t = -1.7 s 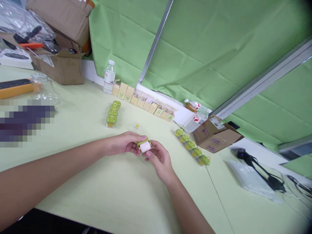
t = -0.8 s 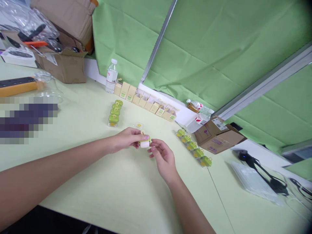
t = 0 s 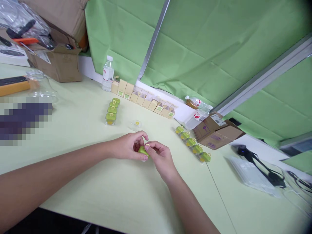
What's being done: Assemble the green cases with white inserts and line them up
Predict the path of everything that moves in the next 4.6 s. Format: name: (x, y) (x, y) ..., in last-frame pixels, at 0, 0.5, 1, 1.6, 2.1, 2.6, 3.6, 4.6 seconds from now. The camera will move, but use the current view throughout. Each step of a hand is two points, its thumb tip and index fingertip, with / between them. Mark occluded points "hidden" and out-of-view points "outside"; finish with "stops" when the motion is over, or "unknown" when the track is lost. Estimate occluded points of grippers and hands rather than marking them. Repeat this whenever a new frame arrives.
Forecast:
green case lid with loop: (143, 151) (148, 148) (147, 146) (149, 144) (147, 148) (146, 150) (151, 143) (125, 106)
clear case base with yellow spot: (136, 124) (137, 125) (140, 132) (145, 151) (144, 154) (143, 155) (150, 150) (125, 110)
left hand: (148, 160)/(148, 144) (141, 133)/(142, 122) (141, 139)/(144, 124) (144, 161)/(154, 142) (143, 158)/(152, 145) (141, 159)/(155, 145) (142, 156)/(144, 152) (140, 157)/(136, 156)
right hand: (145, 146)/(144, 148) (152, 141)/(149, 143) (152, 142)/(150, 142) (155, 142)/(151, 141) (152, 145)/(147, 144) (148, 148)/(145, 147) (150, 150)/(151, 140) (126, 111)/(127, 105)

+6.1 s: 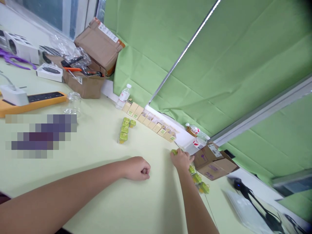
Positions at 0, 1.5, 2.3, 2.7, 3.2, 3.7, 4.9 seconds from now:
green case lid: (174, 153) (159, 171) hidden hidden (156, 178) (155, 177) (158, 159)
white insert: hidden (156, 175) hidden hidden (155, 181) (154, 181) (159, 169)
left hand: (146, 178)/(145, 178) (148, 167)/(159, 152) (151, 183)/(166, 180) (154, 181)/(165, 180) (147, 182)/(164, 180) (148, 185)/(161, 177) (155, 166)/(158, 154)
right hand: (173, 153)/(176, 153) (154, 173)/(156, 162) (151, 177)/(150, 170) (153, 178)/(153, 171) (155, 184)/(152, 173) (155, 186)/(150, 173) (157, 174)/(159, 163)

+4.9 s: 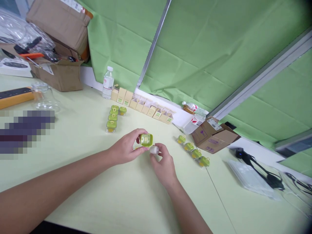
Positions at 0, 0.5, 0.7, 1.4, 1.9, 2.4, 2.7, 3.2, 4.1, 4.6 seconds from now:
green case lid: (146, 140) (146, 143) (147, 145) (150, 148) (150, 150) (150, 150) (151, 150) (151, 148) (151, 149) (155, 149)
small yellow loop: (146, 139) (146, 143) (147, 144) (151, 149) (152, 150) (150, 150) (150, 150) (150, 148) (148, 150) (147, 150)
left hand: (147, 148)/(148, 135) (146, 152)/(149, 139) (146, 153)/(149, 141) (149, 157)/(151, 143) (150, 158)/(152, 146) (149, 158)/(152, 145) (148, 157)/(153, 144) (148, 155)/(153, 141) (147, 153)/(145, 153) (145, 149)/(139, 149)
right hand: (152, 155)/(154, 145) (151, 157)/(151, 145) (151, 155)/(152, 144) (151, 153)/(151, 149) (153, 154)/(152, 152) (154, 151)/(153, 149) (153, 151)/(151, 149) (156, 149)/(152, 145) (149, 154)/(151, 146) (154, 150)/(155, 143)

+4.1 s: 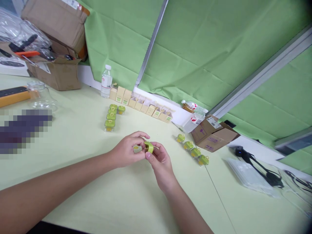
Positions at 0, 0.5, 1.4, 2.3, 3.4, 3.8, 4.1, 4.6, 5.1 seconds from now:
green case lid: (149, 148) (153, 148) (137, 164) (139, 168) (139, 168) (139, 168) (139, 168) (139, 168) (138, 161)
small yellow loop: (147, 148) (145, 149) (134, 137) (146, 150) (146, 153) (146, 154) (146, 155) (145, 155) (157, 146)
left hand: (145, 152)/(143, 152) (144, 148)/(138, 148) (133, 141)/(140, 133) (142, 154)/(151, 153) (144, 154)/(149, 153) (144, 154)/(149, 155) (145, 155)/(150, 157) (145, 155)/(149, 157) (143, 167)/(149, 157)
right hand: (147, 153)/(150, 145) (153, 149)/(153, 142) (136, 171)/(137, 165) (146, 151)/(145, 153) (150, 151)/(146, 155) (149, 151)/(146, 156) (148, 152)/(146, 156) (147, 151)/(147, 153) (158, 146)/(160, 143)

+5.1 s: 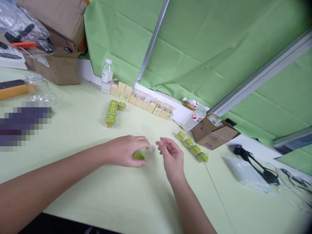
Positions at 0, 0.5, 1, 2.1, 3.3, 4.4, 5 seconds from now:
green case lid: (139, 157) (141, 155) (143, 148) (143, 151) (147, 149) (148, 152) (148, 152)
small yellow loop: (157, 143) (158, 143) (155, 142) hidden (148, 149) hidden hidden
left hand: (144, 162)/(150, 153) (141, 164)/(147, 155) (143, 154)/(150, 146) (144, 160)/(150, 152) (147, 158)/(153, 146) (148, 161)/(153, 149) (147, 160)/(154, 152)
right hand: (159, 142)/(160, 140) (160, 141)/(162, 140) (156, 144)/(157, 144) (147, 153)/(141, 155) (153, 146)/(151, 146) (147, 150)/(148, 151) (146, 151)/(148, 151)

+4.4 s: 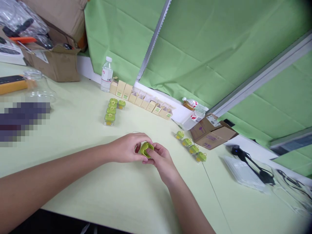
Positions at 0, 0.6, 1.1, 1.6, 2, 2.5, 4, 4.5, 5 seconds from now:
green case lid: (147, 150) (147, 151) (149, 149) (156, 147) (157, 147) (157, 148) (164, 161) (163, 156) (150, 138)
small yellow loop: hidden hidden hidden (149, 144) (150, 144) (150, 144) (158, 167) (154, 158) (142, 139)
left hand: (146, 159)/(152, 148) (146, 159)/(153, 150) (150, 160)/(156, 145) (148, 146)/(147, 148) (147, 144)/(145, 147) (147, 144)/(145, 146) (150, 164)/(152, 174) (153, 165)/(157, 156) (153, 146)/(152, 133)
right hand: (146, 148)/(147, 149) (145, 149)/(147, 150) (148, 149)/(149, 149) (153, 148)/(151, 146) (152, 149)/(151, 145) (152, 151)/(150, 145) (152, 162)/(155, 153) (153, 157)/(154, 149) (159, 143)/(156, 140)

